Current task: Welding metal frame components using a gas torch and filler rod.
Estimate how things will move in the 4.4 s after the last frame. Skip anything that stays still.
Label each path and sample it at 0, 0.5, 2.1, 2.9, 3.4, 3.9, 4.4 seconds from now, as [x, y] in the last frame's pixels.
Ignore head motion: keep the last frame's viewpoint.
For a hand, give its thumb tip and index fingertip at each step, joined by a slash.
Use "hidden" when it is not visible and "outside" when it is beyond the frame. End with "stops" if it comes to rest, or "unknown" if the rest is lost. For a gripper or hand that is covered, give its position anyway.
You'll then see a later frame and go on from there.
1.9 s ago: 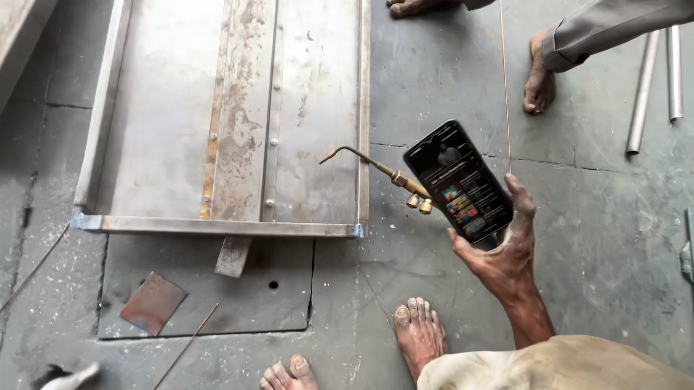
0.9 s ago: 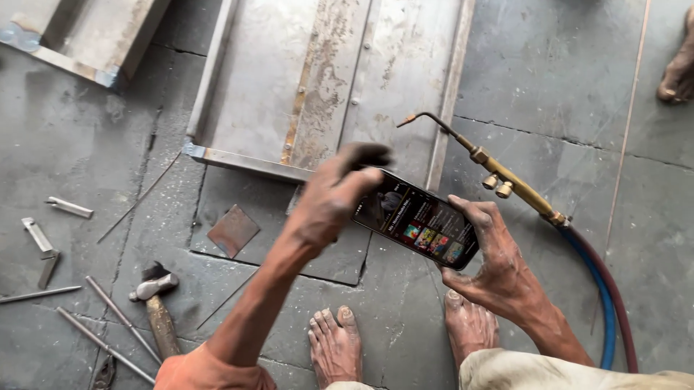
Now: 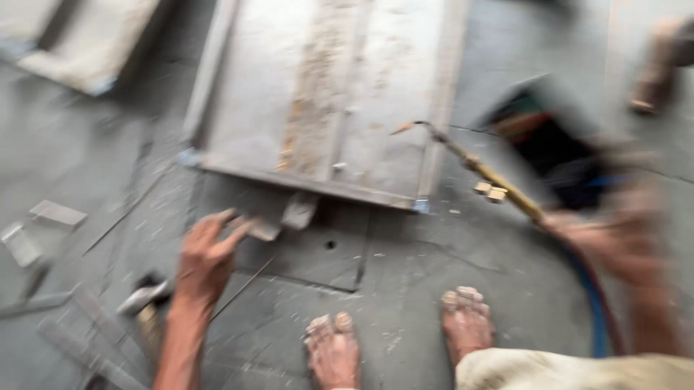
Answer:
small rusty square metal plate: [256, 229] [254, 215] [228, 237] outside [51, 17] hidden hidden
brass gas welding torch: [473, 163] [473, 163] [473, 163] [473, 163] [473, 163] [473, 163] [457, 258]
left hand: [231, 235]/[243, 225] [267, 240]/[222, 207] [211, 225]/[217, 230] [41, 130]/[47, 140] [64, 123]/[77, 134] [50, 166]/[54, 173] [192, 361]/[181, 335]
right hand: [498, 253]/[524, 200] [454, 304]/[453, 285] unknown

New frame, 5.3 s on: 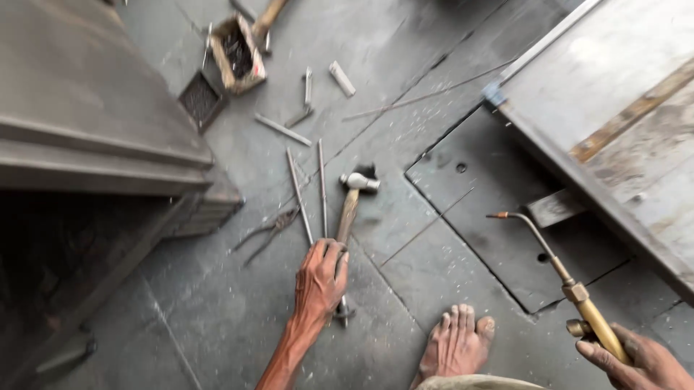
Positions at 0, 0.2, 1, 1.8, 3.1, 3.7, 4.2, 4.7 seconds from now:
brass gas welding torch: [576, 292] [578, 293] [597, 300] [545, 360] outside outside outside outside
metal spark lighter: [343, 310] [343, 310] [343, 310] [343, 310] [563, 196] [574, 224] [592, 216] [591, 218]
left hand: [345, 256]/[341, 248] [306, 275]/[308, 268] [273, 251]/[254, 249] [413, 237]/[427, 223] [543, 229]/[554, 216] [617, 290]/[611, 229] [643, 308]/[642, 257] [643, 312]/[640, 261]
right hand: [580, 347]/[592, 342] [578, 345]/[598, 340] [601, 356]/[612, 350] outside/[563, 367] outside unknown

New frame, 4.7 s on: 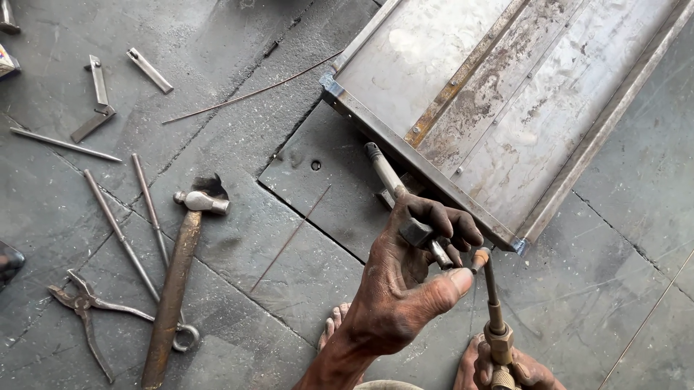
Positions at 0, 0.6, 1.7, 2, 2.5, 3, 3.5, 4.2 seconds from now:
brass gas welding torch: [499, 336] [494, 325] [414, 283] [419, 279] [427, 285] [434, 269] [455, 291] [496, 342]
metal spark lighter: [407, 204] [376, 188] [245, 285] stops
left hand: [460, 280]/[449, 231] [432, 257]/[412, 212] [339, 304]/[338, 278] [434, 289]/[421, 303] [456, 295]/[446, 318] [449, 289]/[434, 290] unknown
right hand: [521, 365]/[484, 355] [513, 358]/[479, 351] [431, 334]/[428, 293] [434, 341]/[433, 286] [453, 326]/[437, 291] [456, 308]/[446, 273] [465, 329]/[445, 293] [488, 385]/[484, 367]

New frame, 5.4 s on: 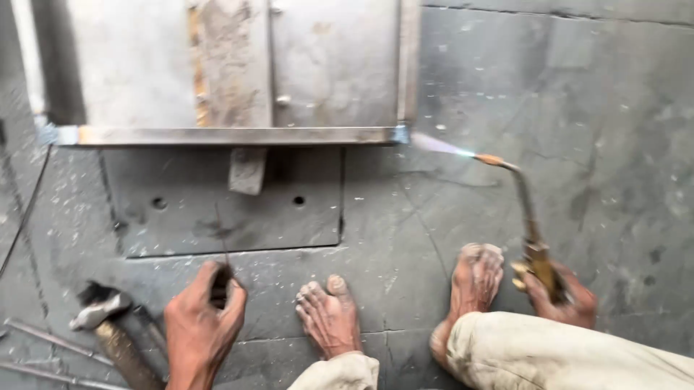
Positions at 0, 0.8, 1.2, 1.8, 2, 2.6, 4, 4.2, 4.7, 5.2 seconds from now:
brass gas welding torch: [536, 251] [498, 232] [491, 229] stops
short thin filler rod: [224, 249] [432, 225] [431, 227] stops
left hand: [236, 276]/[226, 265] [423, 223]/[419, 217] [422, 223]/[418, 217] [421, 223]/[418, 219] [421, 223]/[418, 219] [421, 223]/[417, 217] [420, 226]/[417, 222] stops
right hand: [526, 272]/[531, 257] [498, 264]/[509, 249] [491, 262]/[502, 246] stops

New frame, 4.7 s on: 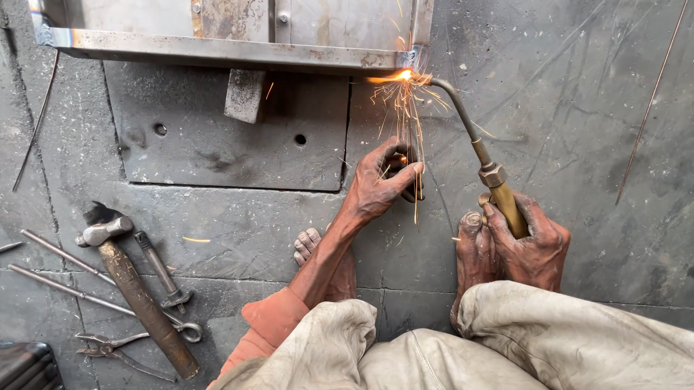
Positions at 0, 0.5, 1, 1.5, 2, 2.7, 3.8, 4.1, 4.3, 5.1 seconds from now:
left hand: [419, 166]/[415, 162] [421, 166]/[418, 161] [421, 164]/[417, 162] [421, 162]/[418, 159] [420, 160]/[418, 156] [420, 158]/[418, 151] [420, 154]/[417, 147] stops
right hand: [488, 208]/[506, 193] [490, 208]/[507, 195] [490, 209]/[506, 195] [490, 209]/[506, 194] [488, 209]/[505, 194] [487, 209]/[503, 196] [486, 211]/[501, 197] [477, 215]/[498, 213] [478, 215]/[501, 221] [476, 215]/[499, 219]

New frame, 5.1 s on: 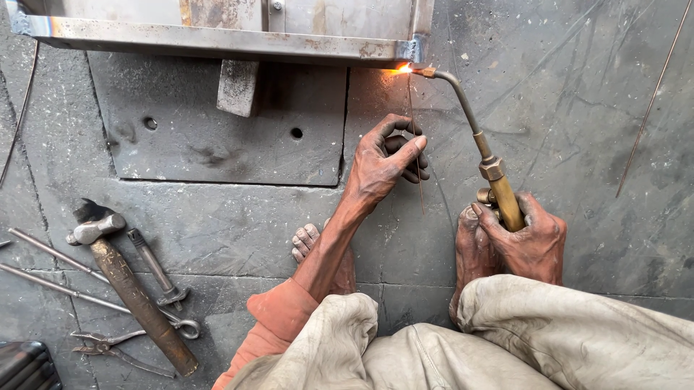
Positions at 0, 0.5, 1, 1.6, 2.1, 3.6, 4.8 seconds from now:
brass gas welding torch: [491, 168] [490, 168] [523, 173] [494, 176] [494, 163] [492, 159] [486, 155]
short thin filler rod: [415, 143] [414, 143] [411, 155] [410, 142] [409, 132] [403, 133] [419, 139]
left hand: [422, 141]/[421, 134] [420, 140]/[420, 132] [415, 171]/[414, 171] [350, 179]/[344, 148] [412, 141]/[415, 127] [422, 144]/[423, 135] [423, 144]/[425, 138]
right hand: [478, 208]/[502, 211] [477, 208]/[503, 211] [513, 210]/[530, 206] [490, 242]/[517, 185] [486, 222]/[511, 173] [481, 217]/[509, 165] [479, 212]/[508, 161]

